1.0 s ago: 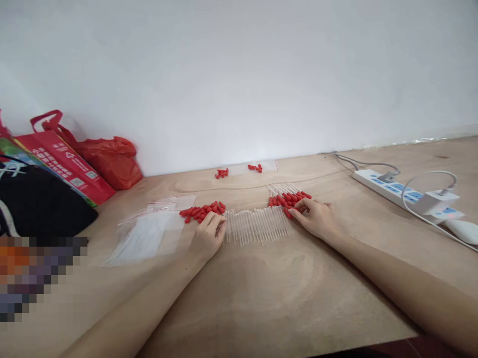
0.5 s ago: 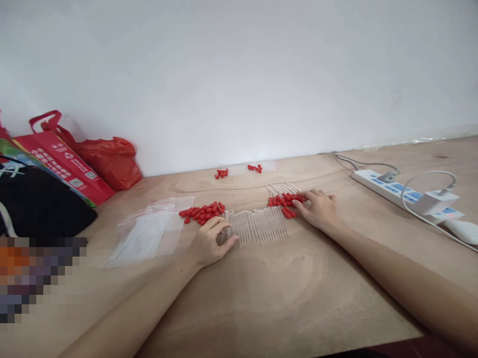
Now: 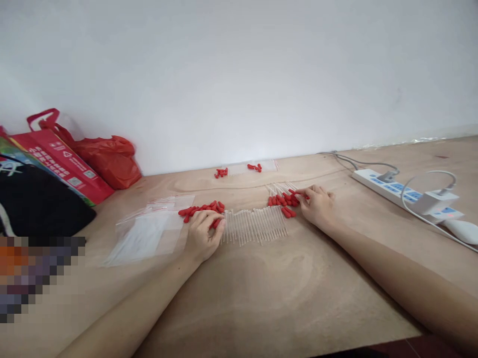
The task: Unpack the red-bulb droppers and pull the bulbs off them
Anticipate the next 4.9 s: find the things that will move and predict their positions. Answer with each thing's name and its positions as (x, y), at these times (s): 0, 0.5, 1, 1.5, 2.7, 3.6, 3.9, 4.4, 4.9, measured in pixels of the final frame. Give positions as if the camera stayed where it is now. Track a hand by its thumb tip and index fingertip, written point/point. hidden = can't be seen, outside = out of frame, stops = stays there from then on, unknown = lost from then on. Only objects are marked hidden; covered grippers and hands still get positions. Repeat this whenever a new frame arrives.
red rubber bulb: (294, 193) (261, 229) (259, 236) (264, 239) (299, 201) hidden hidden hidden hidden
clear glass dropper tube: (286, 186) (244, 228) (247, 236) (249, 240) (235, 222) hidden hidden hidden hidden
red rubber bulb: hidden hidden hidden hidden hidden (288, 196) (289, 190) (259, 227) (261, 232)
clear glass dropper tube: hidden hidden hidden hidden hidden (281, 189) (281, 184) (243, 227) (249, 232)
left hand: (223, 221)/(224, 219) (240, 228)/(244, 221) (242, 235)/(243, 239) (234, 237)/(238, 240) (237, 236)/(239, 220) (242, 242)/(239, 219) (238, 237)/(236, 216) (241, 227)/(244, 222) (246, 233)/(247, 232)
right hand: (298, 195)/(296, 195) (269, 230)/(262, 227) (264, 237)/(262, 236) (274, 238)/(271, 240) (297, 204)/(294, 206) (288, 198)/(288, 200) (291, 194)/(290, 196) (265, 229)/(261, 225) (260, 235)/(256, 230)

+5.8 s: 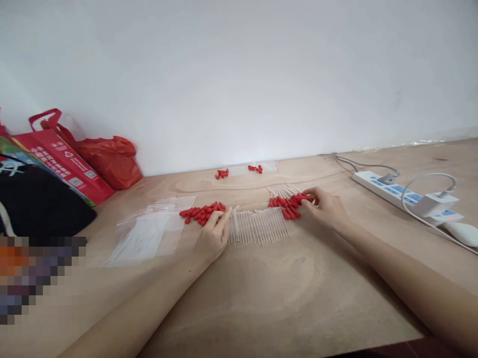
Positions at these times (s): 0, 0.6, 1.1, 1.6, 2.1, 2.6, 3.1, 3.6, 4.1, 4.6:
red rubber bulb: (305, 197) (302, 207) hidden hidden hidden hidden hidden hidden hidden hidden
clear glass dropper tube: (232, 212) (238, 220) (240, 225) (243, 232) (246, 236) (246, 236) (246, 236) (246, 236) (246, 236) hidden
red rubber bulb: hidden hidden hidden (297, 199) (261, 230) (262, 239) (281, 231) (305, 201) (308, 199) (314, 203)
clear glass dropper tube: hidden hidden hidden (287, 192) (247, 230) (250, 239) (237, 231) (229, 216) (232, 224) hidden
left hand: (228, 222)/(235, 211) (239, 230)/(244, 224) (247, 241)/(244, 224) (243, 238)/(243, 221) (243, 231)/(247, 229) (244, 237)/(245, 238) (231, 233)/(235, 236) (223, 223)/(232, 215) (237, 237)/(237, 223) (253, 246)/(255, 235)
right hand: (304, 200)/(301, 197) (301, 208)/(302, 213) (301, 200)/(301, 198) (297, 200)/(295, 199) (267, 234)/(265, 232) (266, 240)/(263, 240) (281, 234)/(283, 238) (300, 206)/(301, 207) (305, 203)/(303, 205) (315, 205)/(314, 202)

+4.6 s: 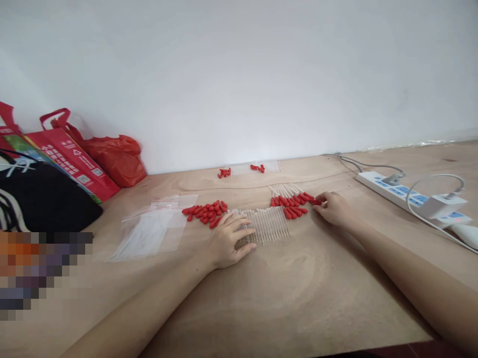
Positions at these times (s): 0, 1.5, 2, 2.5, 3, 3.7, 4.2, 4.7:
red rubber bulb: hidden (299, 193) (259, 229) (259, 238) (276, 224) (304, 194) (308, 202) hidden
clear glass dropper tube: hidden (290, 185) (247, 229) (249, 238) (229, 225) (228, 216) (231, 222) hidden
left hand: (254, 244)/(256, 234) (244, 236)/(235, 205) (245, 231)/(247, 229) (244, 236)/(246, 239) (221, 228)/(225, 227) (226, 223)/(230, 223) (237, 236)/(235, 224) (231, 230)/(233, 224)
right hand: (317, 205)/(316, 202) (301, 195)/(298, 196) (263, 233)/(258, 228) (263, 241)/(262, 242) (277, 227)/(275, 228) (308, 196)/(308, 197) (305, 206)/(307, 208) (312, 196)/(315, 197)

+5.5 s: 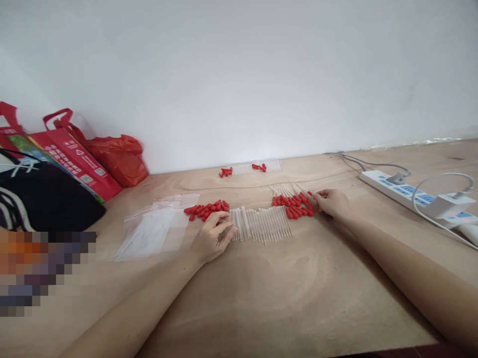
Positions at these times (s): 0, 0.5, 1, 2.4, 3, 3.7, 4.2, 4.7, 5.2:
red rubber bulb: (311, 195) (273, 216) (258, 234) (309, 198) (312, 203) hidden hidden hidden hidden
clear glass dropper tube: (302, 188) (257, 217) (249, 235) (246, 210) (249, 217) (249, 224) hidden hidden hidden
red rubber bulb: hidden hidden hidden hidden hidden hidden (302, 195) (266, 227) (262, 237)
clear glass dropper tube: hidden hidden hidden hidden hidden hidden (295, 188) (253, 226) (251, 237)
left hand: (234, 229)/(235, 226) (236, 227)/(238, 211) (248, 234)/(248, 235) (244, 215)/(251, 213) (259, 233)/(260, 230) (248, 238)/(249, 231) (245, 236)/(247, 232) (249, 230)/(252, 220) (250, 235)/(250, 237)
right hand: (311, 195)/(313, 200) (280, 218)/(277, 216) (262, 236)/(260, 234) (310, 198)/(312, 200) (310, 201)/(315, 206) (313, 198)/(316, 205) (303, 196)/(307, 201) (272, 227)/(275, 228) (264, 238)/(261, 236)

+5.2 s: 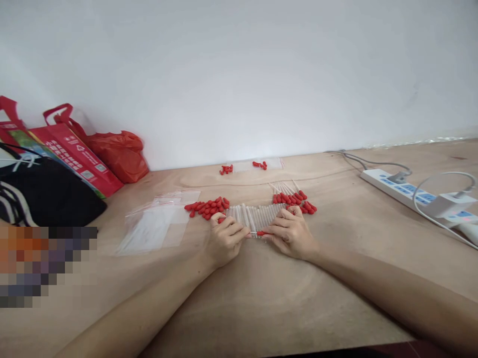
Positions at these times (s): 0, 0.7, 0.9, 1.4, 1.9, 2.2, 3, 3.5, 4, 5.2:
red rubber bulb: (261, 234) (293, 194) (309, 189) (313, 201) hidden hidden hidden hidden hidden hidden
clear glass dropper tube: (251, 234) (231, 209) (244, 207) (259, 219) hidden hidden hidden hidden hidden hidden
red rubber bulb: hidden hidden hidden hidden hidden (313, 193) (278, 208) (267, 228) (265, 233) (310, 192)
clear glass dropper tube: hidden hidden hidden hidden hidden (303, 188) (262, 206) (254, 228) (255, 233) (259, 211)
left hand: (249, 231)/(250, 234) (225, 224)/(234, 211) (238, 216)/(248, 210) (261, 228)/(263, 226) (265, 242)/(262, 225) (259, 238)/(259, 223) (250, 226)/(250, 208) (255, 227)/(257, 227) (254, 230)/(254, 232) (257, 218)/(263, 218)
right hand: (264, 235)/(261, 233) (296, 198)/(292, 194) (312, 193)/(312, 192) (310, 198)/(315, 207) (312, 195)/(315, 205) (310, 191)/(311, 196) (285, 205)/(286, 207) (267, 230)/(266, 225) (271, 234)/(271, 237) (313, 196)/(315, 196)

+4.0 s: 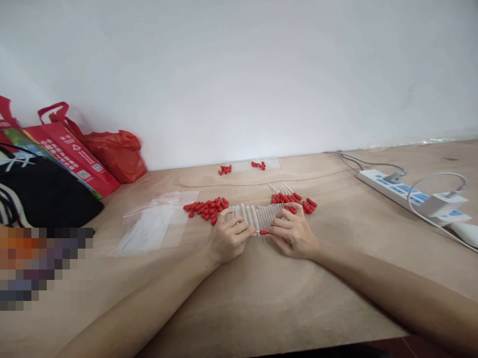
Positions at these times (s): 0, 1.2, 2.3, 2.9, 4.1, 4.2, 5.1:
red rubber bulb: (264, 233) (309, 193) hidden hidden hidden hidden hidden
clear glass dropper tube: (255, 233) (258, 211) (259, 220) hidden hidden hidden hidden
red rubber bulb: hidden hidden (298, 195) (274, 212) (295, 192) (302, 187) (306, 199)
clear glass dropper tube: hidden hidden (288, 189) (258, 208) (223, 209) (224, 210) (226, 222)
left hand: (253, 230)/(253, 232) (256, 218)/(262, 218) (267, 238)/(264, 224) (236, 223)/(233, 205) (218, 217)/(222, 208) (218, 216)/(222, 207) (232, 242)/(230, 214)
right hand: (270, 234)/(270, 237) (311, 196)/(313, 196) (296, 194)/(302, 199) (275, 211)/(279, 213) (296, 196)/(292, 194) (304, 191)/(303, 189) (306, 193)/(308, 198)

